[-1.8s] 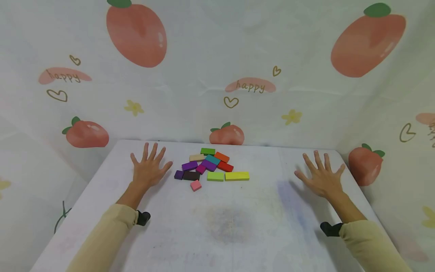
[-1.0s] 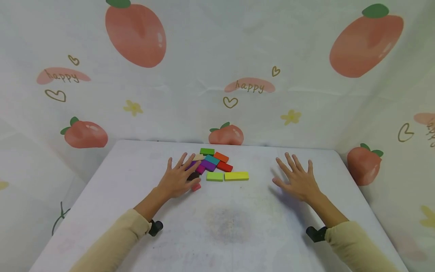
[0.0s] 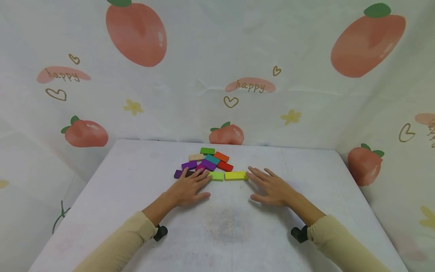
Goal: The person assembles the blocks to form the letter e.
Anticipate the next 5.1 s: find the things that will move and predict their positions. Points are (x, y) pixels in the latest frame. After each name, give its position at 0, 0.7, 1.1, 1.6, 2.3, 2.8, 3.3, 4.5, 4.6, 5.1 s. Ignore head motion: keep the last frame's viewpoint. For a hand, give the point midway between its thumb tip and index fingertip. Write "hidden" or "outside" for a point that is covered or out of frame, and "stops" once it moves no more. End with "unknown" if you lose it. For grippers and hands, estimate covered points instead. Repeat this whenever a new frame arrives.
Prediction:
light green block: (216, 176) (218, 176) (225, 180) (232, 188) hidden hidden hidden (234, 200) stops
long yellow block: (237, 175) (237, 176) (244, 181) (252, 191) (256, 199) stops
left hand: (209, 187) (212, 188) (218, 193) (225, 202) unknown
right hand: (247, 186) (246, 189) (252, 198) (262, 208) (269, 216) stops

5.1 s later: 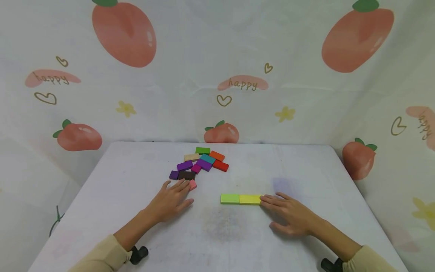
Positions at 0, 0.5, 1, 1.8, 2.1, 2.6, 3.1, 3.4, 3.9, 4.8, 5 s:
small pink block: (192, 184) (200, 190) (210, 196) (216, 199) stops
left hand: (189, 195) (196, 201) (205, 207) (211, 209) (212, 209) (212, 208) (213, 207) (214, 199) (219, 176) (226, 177) (229, 178)

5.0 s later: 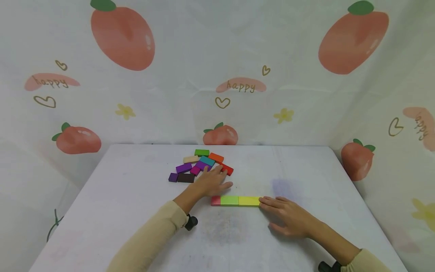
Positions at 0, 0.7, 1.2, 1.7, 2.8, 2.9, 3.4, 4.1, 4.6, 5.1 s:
red block: (227, 169) (239, 174) (247, 178) (255, 182) (262, 187) stops
left hand: (228, 180) (236, 184) (241, 189) (248, 193) (255, 198) (256, 198) (256, 198) stops

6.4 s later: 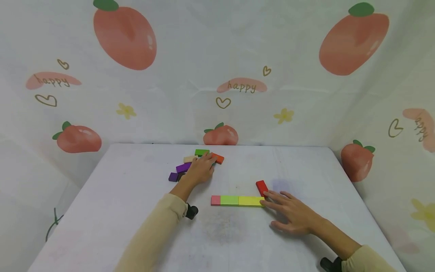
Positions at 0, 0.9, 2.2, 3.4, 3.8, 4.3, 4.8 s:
orange block: (217, 158) (218, 158) (230, 163) (248, 171) (251, 173) stops
left hand: (214, 163) (215, 164) (228, 171) (244, 179) (247, 181) stops

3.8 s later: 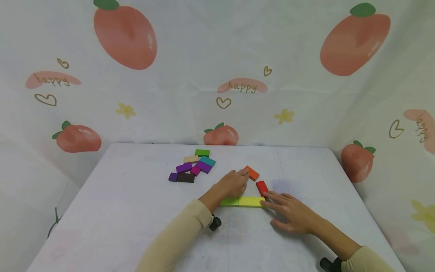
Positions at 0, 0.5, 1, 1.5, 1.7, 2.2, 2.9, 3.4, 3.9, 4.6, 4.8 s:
teal block: (208, 161) (208, 161) (208, 161) (208, 161) (208, 161) (208, 161) (208, 161) (211, 162) (220, 165) (230, 168) (232, 169)
left hand: (248, 181) (249, 184) (249, 184) (248, 184) (248, 184) (246, 180) (207, 163) (205, 165) (217, 169) (226, 175) (228, 176)

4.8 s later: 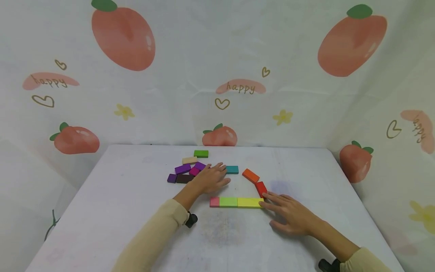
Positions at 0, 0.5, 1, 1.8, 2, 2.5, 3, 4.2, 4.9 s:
purple rectangular block: (200, 166) (200, 166) (200, 166) (200, 166) (200, 166) (200, 166) (203, 169) (210, 170) (214, 172)

